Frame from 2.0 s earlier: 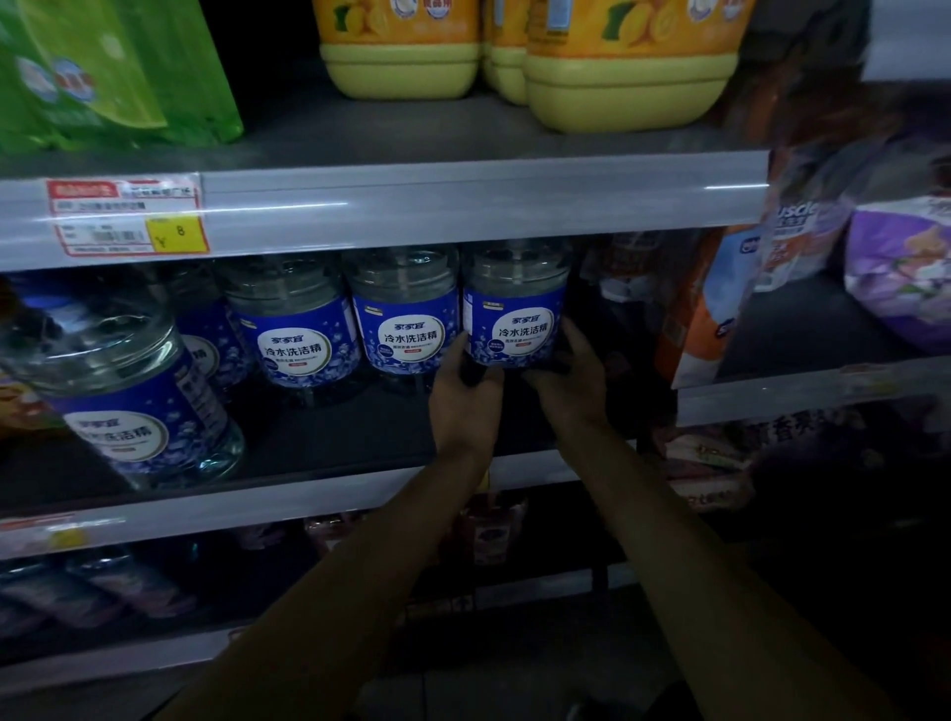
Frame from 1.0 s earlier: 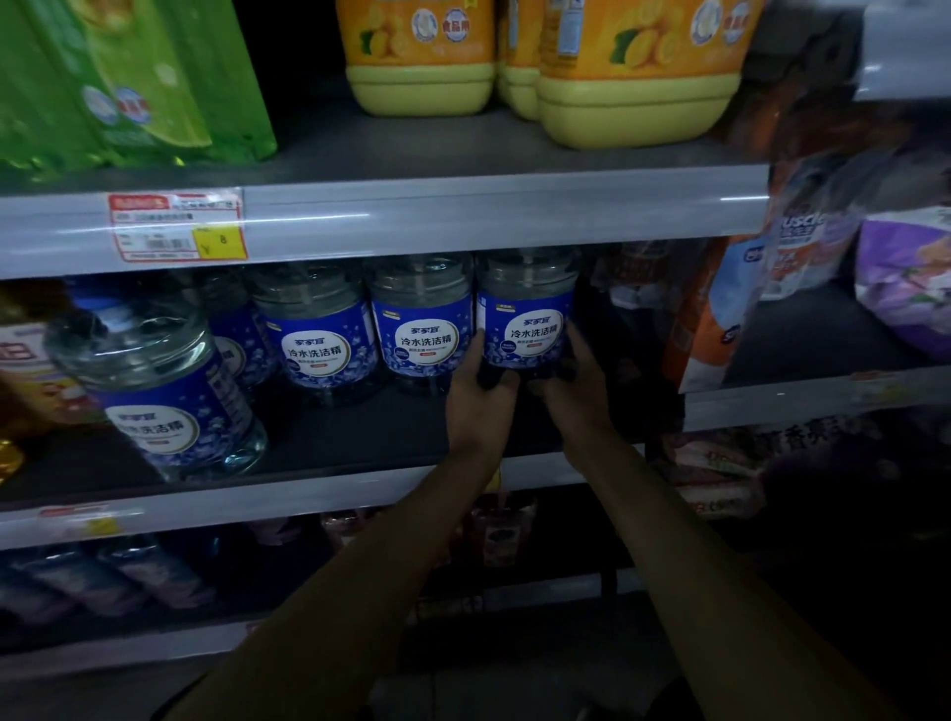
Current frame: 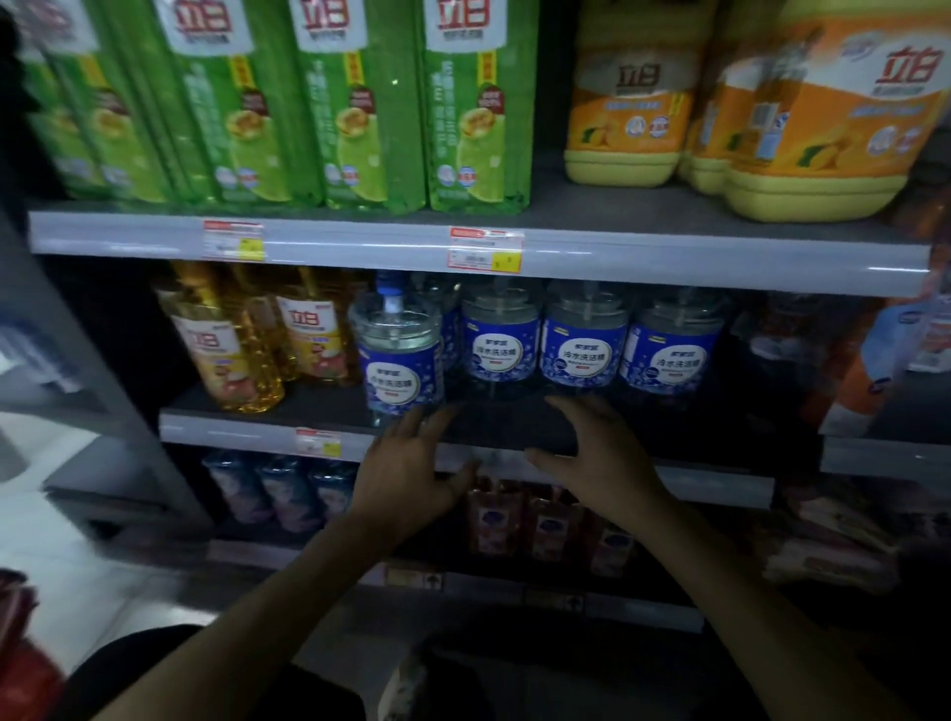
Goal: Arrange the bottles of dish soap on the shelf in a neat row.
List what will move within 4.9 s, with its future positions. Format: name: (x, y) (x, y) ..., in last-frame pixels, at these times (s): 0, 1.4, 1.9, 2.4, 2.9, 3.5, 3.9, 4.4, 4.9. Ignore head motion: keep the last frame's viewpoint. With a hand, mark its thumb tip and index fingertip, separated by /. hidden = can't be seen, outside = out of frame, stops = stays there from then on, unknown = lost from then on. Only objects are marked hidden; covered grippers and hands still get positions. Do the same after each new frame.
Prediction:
left hand: (475, 461)/(455, 404) (395, 403)/(371, 368) (393, 401)/(374, 363) (393, 389)/(369, 358) (473, 406)/(465, 373) (508, 385)/(485, 347) (506, 381)/(485, 341) (545, 387)/(532, 364) (572, 381)/(550, 346)
right hand: (526, 448)/(547, 392) (401, 420)/(434, 388) (397, 411)/(437, 376) (403, 402)/(438, 362) (489, 398)/(509, 373) (511, 391)/(538, 345) (508, 395)/(536, 346) (583, 394)/(602, 375) (587, 410)/(614, 359)

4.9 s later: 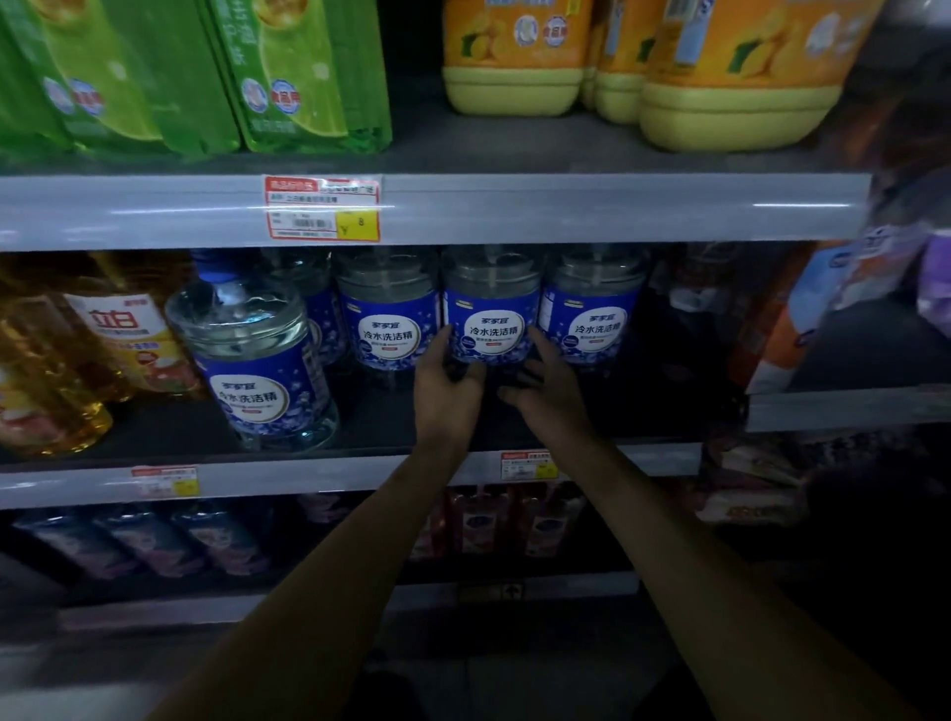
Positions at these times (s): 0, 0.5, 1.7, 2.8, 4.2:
left hand: (479, 364)/(451, 323) (486, 368)/(464, 333) (572, 346)/(537, 328) (522, 465)/(503, 376) unknown
right hand: (500, 394)/(526, 330) (504, 392)/(528, 338) (593, 352)/(623, 331) (530, 450)/(577, 356) outside

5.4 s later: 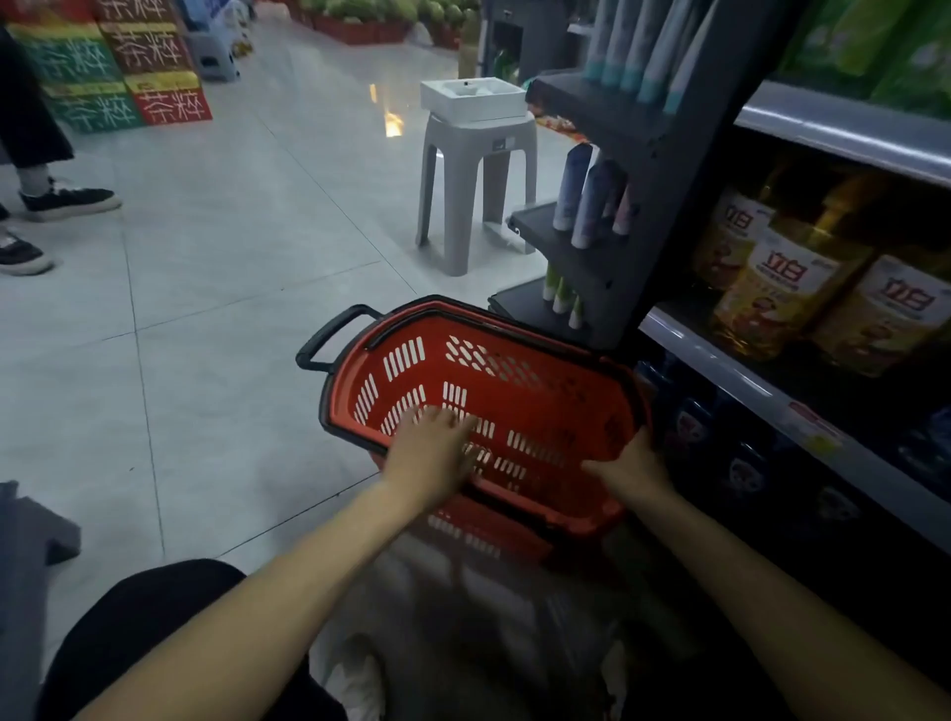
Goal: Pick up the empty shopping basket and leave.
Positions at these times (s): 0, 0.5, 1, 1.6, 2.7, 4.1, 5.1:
red shopping basket: (487, 431) (474, 437) (473, 425) (419, 321) outside outside outside
left hand: (478, 449)/(472, 422) (391, 454)/(373, 442) (341, 418)/(309, 403) (268, 341)/(234, 370) outside outside outside
right hand: (575, 462)/(637, 425) (612, 473)/(634, 412) (613, 441)/(648, 418) (568, 325)/(580, 311) outside outside outside

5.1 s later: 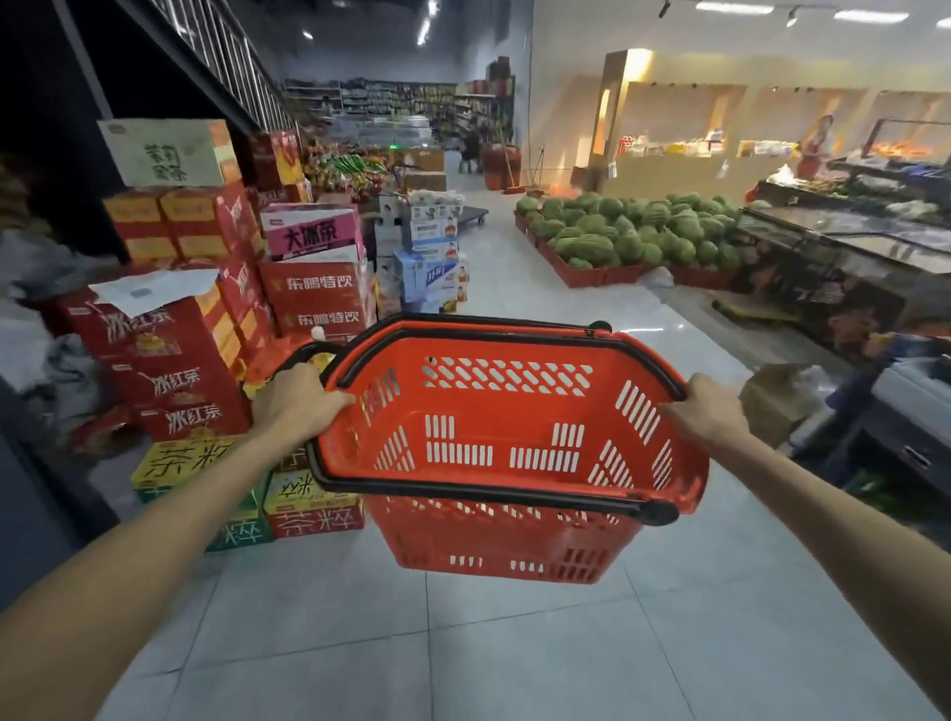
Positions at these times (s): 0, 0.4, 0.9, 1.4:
red shopping basket: (508, 443) (530, 351) (502, 327) (493, 379)
left hand: (362, 393)/(325, 398) (435, 326)/(413, 331) (439, 317)/(420, 322) (445, 382)/(426, 381)
right hand: (648, 393)/(671, 401) (623, 325)/(639, 327) (571, 310)/(581, 311) (544, 366)/(550, 364)

